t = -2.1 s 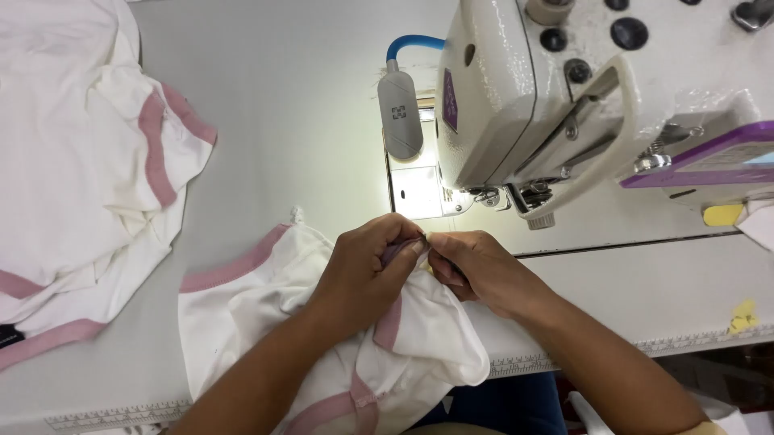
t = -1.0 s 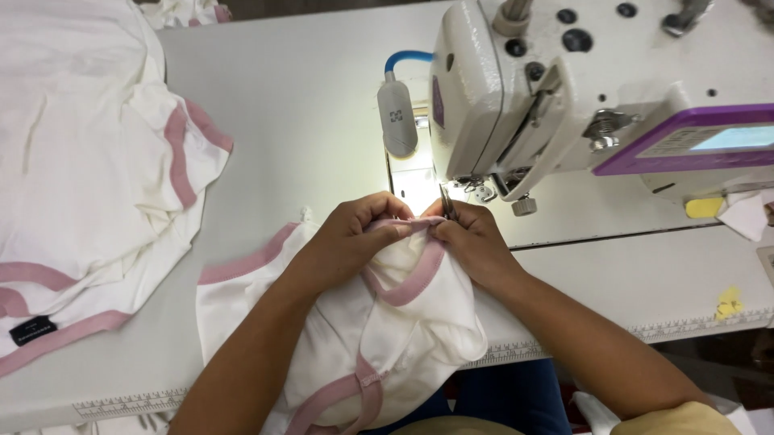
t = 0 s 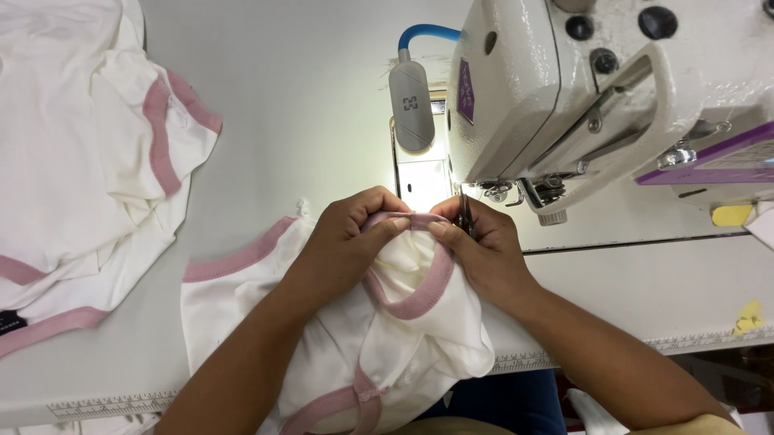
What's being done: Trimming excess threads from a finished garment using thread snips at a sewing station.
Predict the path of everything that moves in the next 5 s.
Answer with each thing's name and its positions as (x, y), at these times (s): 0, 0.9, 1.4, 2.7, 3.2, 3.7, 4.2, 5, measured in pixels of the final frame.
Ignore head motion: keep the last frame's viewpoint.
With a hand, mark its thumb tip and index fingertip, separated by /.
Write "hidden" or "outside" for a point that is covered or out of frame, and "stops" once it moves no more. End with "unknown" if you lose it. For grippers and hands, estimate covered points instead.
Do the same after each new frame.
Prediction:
black thread snips: (466, 215) (468, 254) (456, 228) (456, 241) (460, 248) (473, 243) (466, 251) (460, 229)
left hand: (401, 219)/(415, 222) (397, 207)/(407, 208) (394, 204)/(405, 211) (417, 226)/(420, 231) (415, 217)/(419, 223) (416, 217)/(425, 222) (422, 225)/(429, 223) (410, 226)/(426, 229)
right hand: (434, 222)/(427, 223) (440, 241)/(431, 236) (433, 225)/(432, 214) (429, 221)/(427, 231) (429, 225)/(426, 228) (435, 220)/(431, 221) (442, 229)/(444, 238) (433, 235)/(448, 218)

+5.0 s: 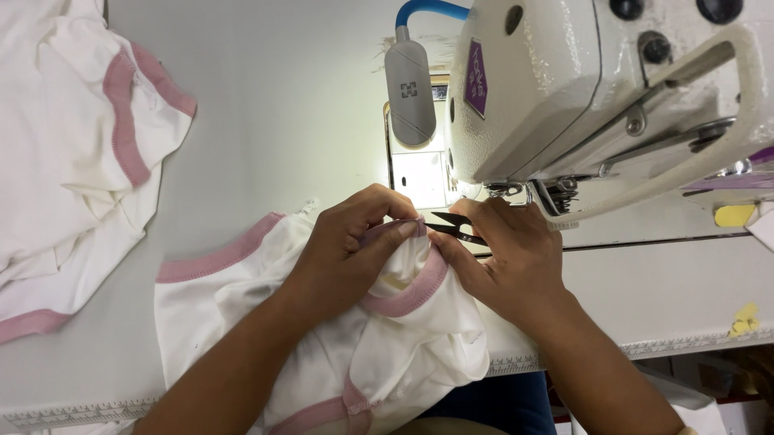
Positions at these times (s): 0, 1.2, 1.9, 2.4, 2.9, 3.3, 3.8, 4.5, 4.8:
black thread snips: (462, 228) (459, 232) (467, 258) (471, 256) (474, 259) (463, 256) (481, 254) (483, 228) (481, 228)
left hand: (408, 226)/(425, 228) (407, 227)/(421, 233) (419, 235)/(429, 242) (413, 223)/(419, 227) (412, 213)/(414, 224) (413, 231)/(414, 231) (409, 223)/(425, 234) (407, 248)/(426, 235) (408, 227)/(415, 239)
right hand: (432, 234)/(449, 216) (434, 235)/(450, 215) (435, 228)/(427, 228) (427, 227)/(428, 222) (435, 230)/(432, 236) (428, 227)/(423, 234) (447, 230)/(439, 245) (437, 234)/(439, 235) (437, 230)/(436, 235)

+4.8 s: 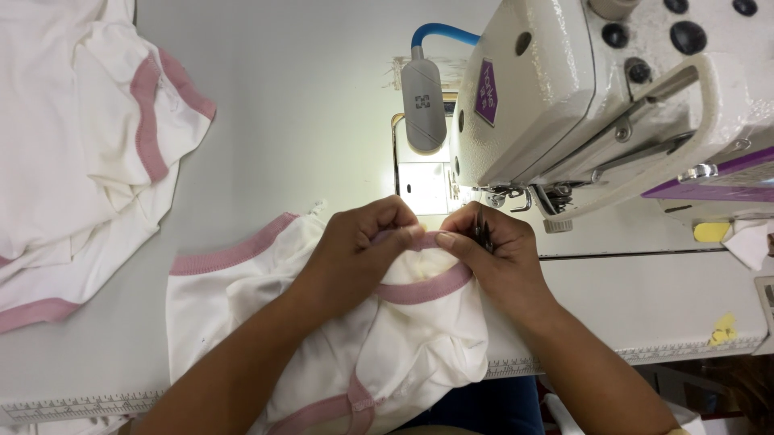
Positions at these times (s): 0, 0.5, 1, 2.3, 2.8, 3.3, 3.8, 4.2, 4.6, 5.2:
black thread snips: (481, 231) (488, 225) (440, 280) (483, 222) (473, 242) (476, 241) (481, 239) (484, 247) (469, 249) (465, 253)
left hand: (414, 227)/(420, 239) (414, 239)/(422, 240) (391, 202)/(404, 199) (424, 237)/(431, 242) (422, 241)/(436, 241) (420, 230)/(434, 240) (423, 230)/(436, 234) (416, 223)/(428, 227) (422, 230)/(429, 224) (415, 224)/(425, 232)
right hand: (441, 232)/(439, 237) (446, 224)/(445, 234) (405, 288)/(395, 237) (448, 216)/(439, 233) (436, 228)/(431, 241) (439, 226)/(436, 242) (444, 224)/(435, 236) (456, 225)/(449, 218) (432, 233)/(431, 238) (429, 232)/(425, 246)

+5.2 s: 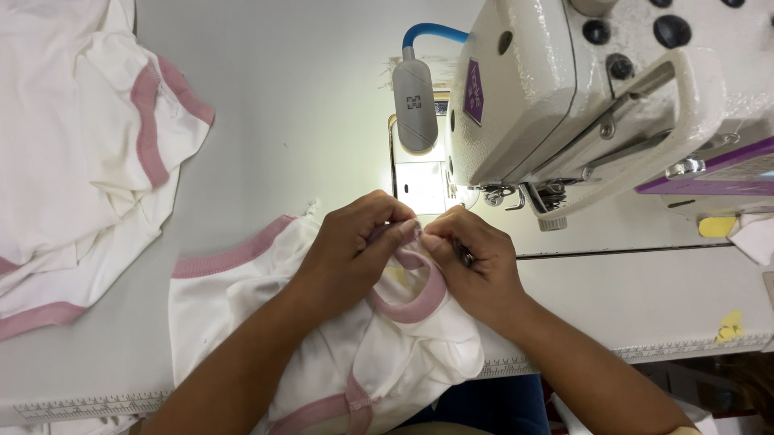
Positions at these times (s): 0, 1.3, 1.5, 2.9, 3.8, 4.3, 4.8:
black thread snips: (463, 253) (466, 243) (470, 232) (483, 241) (484, 226) (460, 267) (442, 232)
left hand: (412, 224)/(422, 232) (413, 237)/(427, 237) (413, 237)/(428, 236) (396, 229)/(410, 219) (403, 229)/(411, 238) (398, 216)/(410, 232) (399, 217)/(408, 232)
right hand: (426, 232)/(423, 246) (431, 233)/(425, 243) (436, 226)/(426, 239) (448, 227)/(444, 228) (438, 227)/(433, 231) (433, 237)/(432, 226) (419, 234)/(445, 235)

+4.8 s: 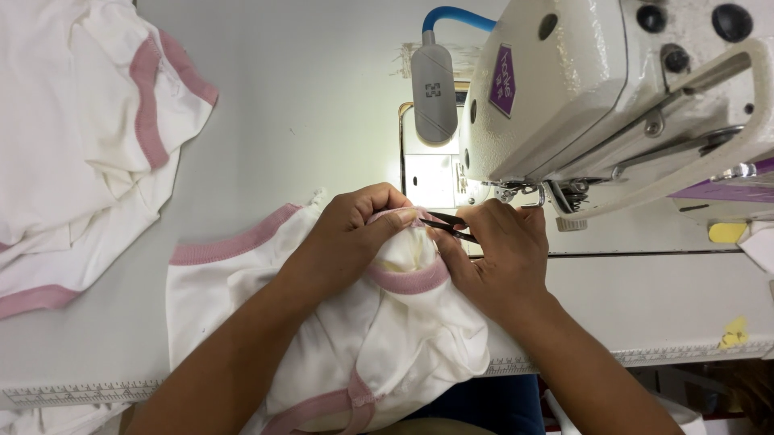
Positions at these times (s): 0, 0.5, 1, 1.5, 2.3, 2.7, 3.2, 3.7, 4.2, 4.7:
white garment with pink trim: (341, 324) (341, 324) (340, 325) (341, 325) (340, 325) (340, 325) (340, 325) (342, 327) (342, 325) (319, 350)
black thread snips: (452, 226) (451, 226) (453, 227) (452, 228) (453, 228) (452, 228) (451, 232) (463, 251) (476, 246) (439, 289)
left hand: (410, 209)/(418, 225) (408, 207)/(415, 223) (411, 209)/(417, 228) (412, 210)/(419, 229) (408, 209)/(419, 226) (410, 209)/(419, 227) (410, 210)/(420, 227) (423, 218)/(424, 227) (419, 213)/(428, 227) (377, 212)/(384, 184)
right hand: (429, 227)/(456, 229) (433, 223)/(457, 231) (437, 225)/(458, 230) (437, 226)/(458, 233) (442, 228)/(458, 234) (439, 227)/(457, 232) (437, 232)/(453, 234) (431, 227)/(427, 230) (436, 224)/(434, 228) (412, 270)/(427, 222)

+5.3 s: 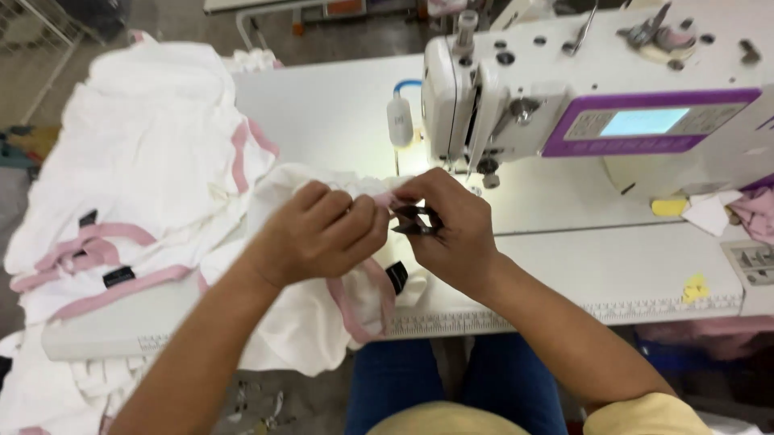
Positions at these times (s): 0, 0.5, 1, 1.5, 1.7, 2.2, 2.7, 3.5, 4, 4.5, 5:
white garment with pink trim: (308, 272) (304, 252) (311, 245) (314, 246) (309, 243) (318, 239) (307, 236) (314, 229) (327, 220) stops
black thread snips: (416, 220) (439, 267) (472, 286) (413, 290) (436, 289) (396, 301) (427, 274) (437, 259) (428, 280) stops
small white fabric scrap: hidden hidden (437, 317) (399, 318) (384, 296) (380, 316) hidden hidden hidden hidden hidden
left hand: (384, 217)/(377, 213) (397, 276)/(396, 279) (414, 275)/(416, 278) (394, 311)/(392, 314) (371, 294)/(380, 290) (375, 308)/(383, 311) (384, 262)/(392, 259) (397, 255)/(401, 265) (391, 243)/(398, 252) (395, 249)/(400, 255) (396, 251)/(402, 256)
right hand: (390, 199)/(392, 195) (416, 267)/(408, 254) (434, 290)/(432, 285) (409, 294)/(420, 289) (419, 301)/(424, 290) (392, 306)/(415, 313) (403, 271)/(401, 258) (410, 259)/(417, 265) (425, 262)/(414, 300) (420, 264)/(415, 304) (423, 269)/(418, 308)

